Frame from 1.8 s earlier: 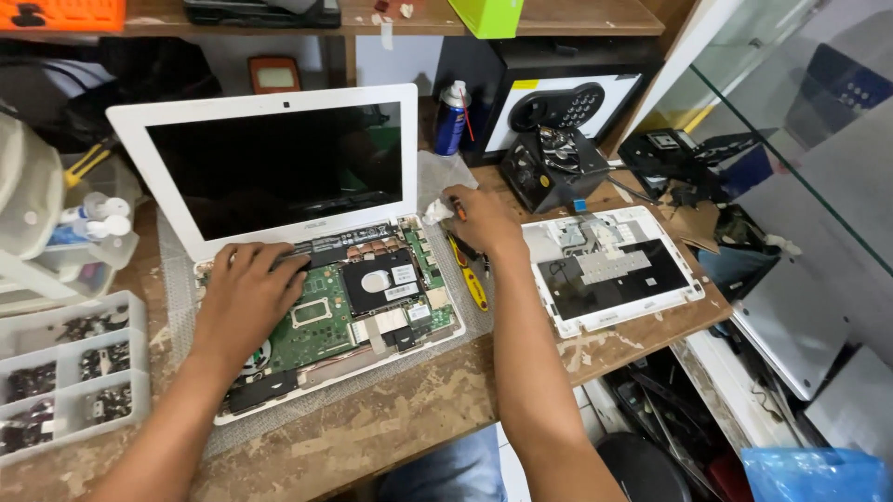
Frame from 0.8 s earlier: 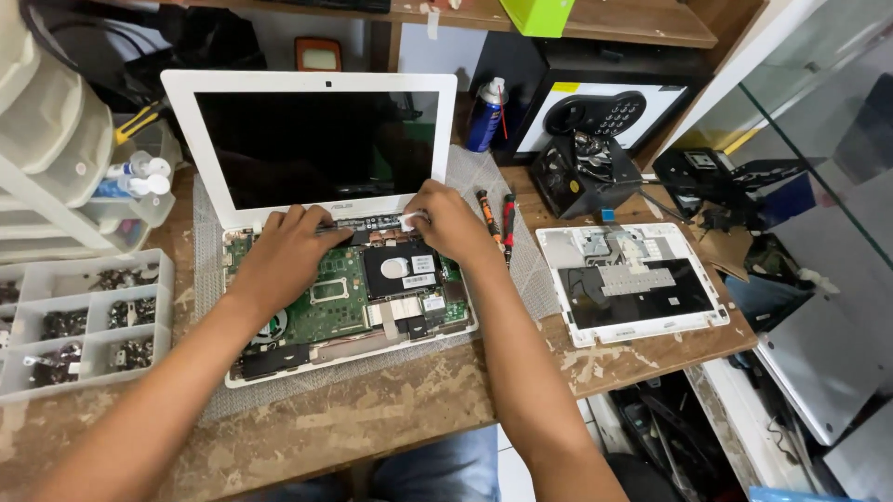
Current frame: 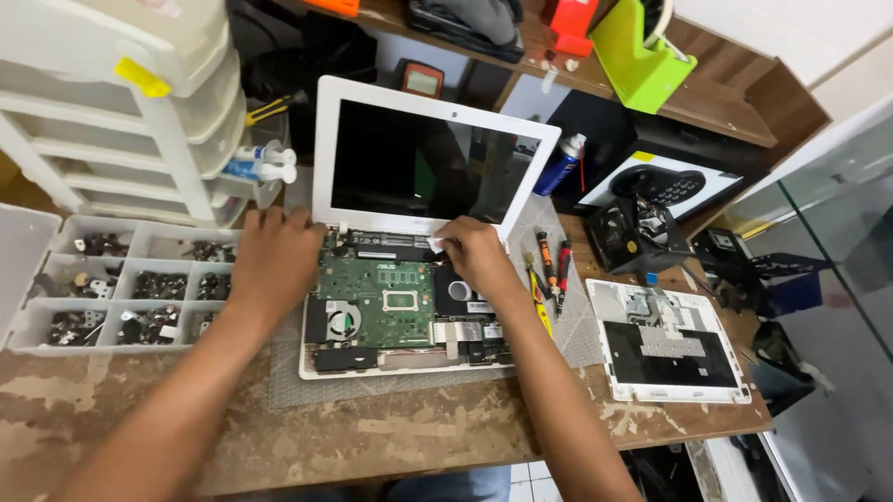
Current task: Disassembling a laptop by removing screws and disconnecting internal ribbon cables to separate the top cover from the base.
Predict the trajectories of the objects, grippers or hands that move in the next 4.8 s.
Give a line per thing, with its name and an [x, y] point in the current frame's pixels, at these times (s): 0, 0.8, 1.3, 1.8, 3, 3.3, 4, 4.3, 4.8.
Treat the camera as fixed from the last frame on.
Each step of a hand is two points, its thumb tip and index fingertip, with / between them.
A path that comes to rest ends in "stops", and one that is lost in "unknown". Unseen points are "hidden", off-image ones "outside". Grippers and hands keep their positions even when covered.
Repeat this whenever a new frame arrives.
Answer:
crumpled white tissue: [435, 244] [346, 235] [402, 249] [391, 255] [512, 240] stops
orange and black screwdriver: [547, 259] [547, 259] [547, 259] [547, 259] [547, 251] [548, 249] [573, 226] [489, 226] [427, 229]
left hand: [304, 249]/[315, 237] [318, 251]/[320, 243] [337, 262]/[349, 253] [336, 262]/[348, 255] [381, 296]/[384, 271] [397, 295]/[398, 258] [393, 288]/[392, 257] stops
right hand: [442, 244]/[436, 238] [352, 237]/[348, 230] [406, 253]/[401, 245] [397, 258]/[389, 254] [515, 240]/[517, 226] [547, 258]/[547, 264] [565, 242]/[567, 239] [487, 230]/[492, 210] [421, 241]/[445, 198]

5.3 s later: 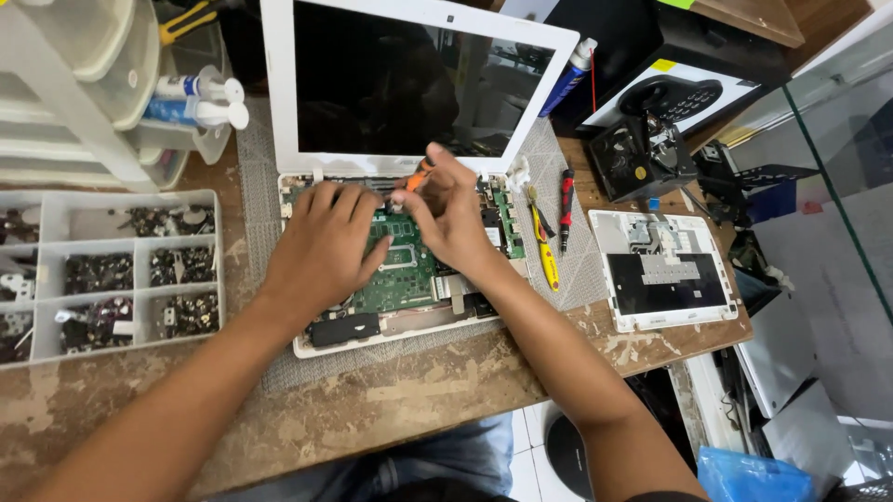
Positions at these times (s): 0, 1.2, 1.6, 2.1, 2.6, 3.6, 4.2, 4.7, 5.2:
orange and black screwdriver: [416, 180] [554, 183] [539, 192] stops
red and black screwdriver: [567, 205] [567, 205] [577, 206] [564, 157] [446, 164] [428, 175] [421, 173] stops
right hand: [401, 195]/[433, 146] [548, 198]/[559, 187] [560, 208]/[576, 191] [540, 170]/[602, 106] [432, 176]/[480, 120] [403, 189]/[437, 138] [395, 194]/[428, 139] [401, 196]/[429, 145] [401, 191]/[427, 140]

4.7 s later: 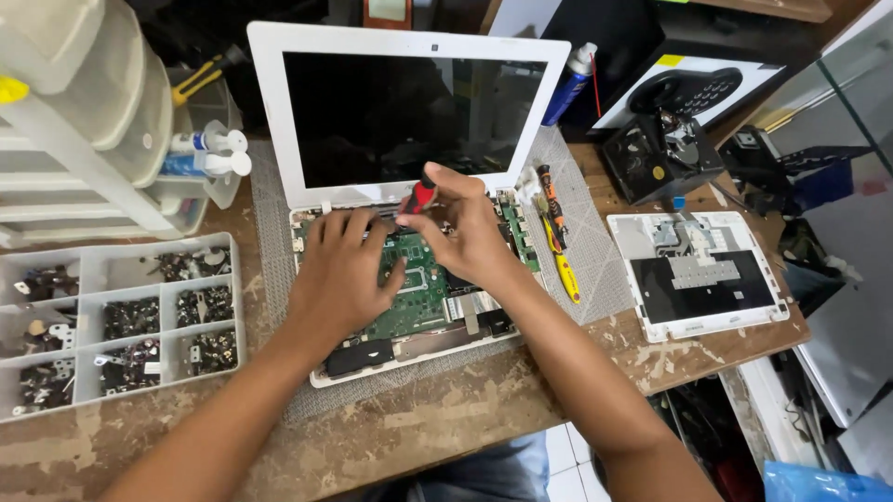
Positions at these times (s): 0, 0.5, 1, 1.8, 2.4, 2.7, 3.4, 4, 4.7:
red and black screwdriver: [419, 197] [414, 197] [421, 196] [423, 195] [418, 191] [421, 196] [548, 169] [480, 199] [465, 187]
left hand: [405, 261]/[387, 232] [406, 261]/[387, 242] [405, 258]/[384, 239] [400, 260]/[383, 240] [401, 257]/[384, 237] [400, 259]/[385, 239] [396, 258]/[387, 239] [395, 250]/[388, 235] [395, 240]/[393, 240]
right hand: [406, 218]/[427, 167] [405, 214]/[424, 162] [413, 215]/[432, 164] [413, 214]/[442, 165] [404, 209]/[433, 157] [408, 216]/[437, 157] [539, 193]/[566, 124] [480, 227]/[482, 166] [444, 210]/[500, 150]

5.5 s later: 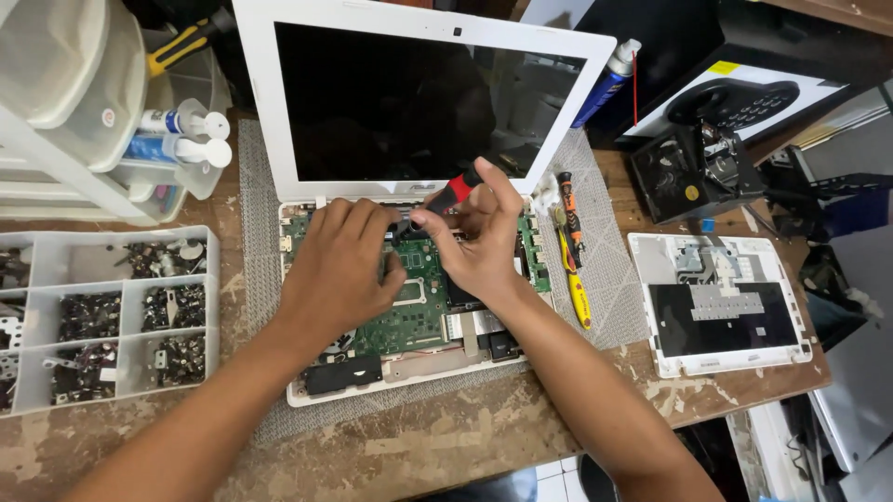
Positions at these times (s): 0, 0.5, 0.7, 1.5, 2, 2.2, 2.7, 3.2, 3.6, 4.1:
red and black screwdriver: [448, 195] [450, 198] [447, 198] [421, 211] [411, 209] [415, 205] [408, 204] [511, 186] [584, 207] [586, 202]
left hand: [388, 261]/[397, 219] [393, 262]/[398, 219] [395, 263]/[398, 219] [397, 267]/[390, 227] [401, 266]/[388, 223] [400, 263]/[388, 224] [404, 265]/[386, 222] [397, 274]/[387, 252] [405, 272]/[388, 247] [546, 242]/[554, 221]
right hand: [431, 215]/[488, 165] [427, 220]/[485, 169] [426, 221]/[482, 168] [406, 233]/[424, 174] [398, 229]/[422, 171] [401, 228]/[427, 165] [401, 226]/[422, 165] [511, 227]/[546, 149] [577, 226]/[594, 185] [565, 233]/[583, 210]

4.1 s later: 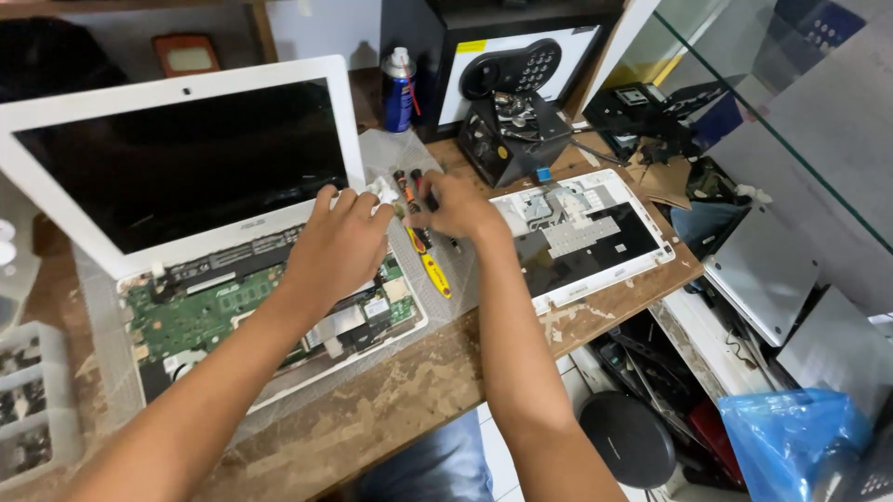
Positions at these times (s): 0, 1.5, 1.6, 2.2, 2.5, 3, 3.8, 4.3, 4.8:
white keyboard top cover: [579, 237] [579, 237] [579, 237] [579, 237] [579, 237] [574, 244] [580, 250] [577, 249] [527, 215]
left hand: [381, 236]/[383, 217] [389, 191]/[391, 191] [390, 197]/[398, 191] [425, 211]/[439, 181] [468, 223]/[479, 199] [518, 243]/[503, 202] [554, 219]/[526, 224] [536, 236]/[536, 229] [442, 235]/[451, 235]
right hand: [408, 224]/[422, 200] [420, 223]/[432, 218] [419, 222]/[432, 216] [425, 219]/[433, 214] [488, 244]/[494, 232] [567, 271]/[583, 263] [590, 281]/[600, 277] [616, 277]/[657, 275] [561, 278]/[562, 259]

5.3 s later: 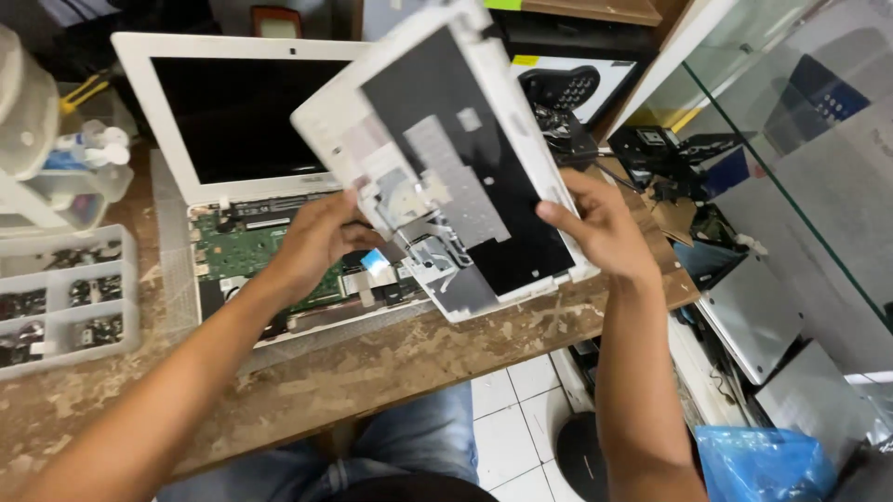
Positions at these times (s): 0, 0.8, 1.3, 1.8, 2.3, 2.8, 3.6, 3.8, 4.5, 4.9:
open white laptop with exposed motherboard: [272, 192] [272, 192] [304, 141] [334, 153] [505, 209] [631, 251] [621, 236] [619, 230] [629, 238] [629, 238]
white keyboard top cover: [446, 165] [250, 239] [207, 280] [206, 277] [282, 268] [314, 221] [334, 219] [344, 218] [335, 219] [324, 227]
left hand: [350, 191]/[375, 205] [192, 321]/[199, 301] [160, 342]/[142, 324] [162, 347]/[136, 323] [212, 334]/[186, 292] [278, 259]/[259, 234] [263, 258]/[270, 240] [261, 282]/[282, 273] [352, 244]/[357, 244] [312, 271]/[324, 238]
right hand: [537, 208]/[533, 183] [446, 162]/[432, 163] [408, 147]/[399, 155] [443, 156]/[433, 154] [604, 199]/[598, 192] [732, 273]/[721, 275] [716, 248]/[707, 254] [714, 246]/[707, 249] [489, 247]/[489, 224] [376, 226]/[362, 215]

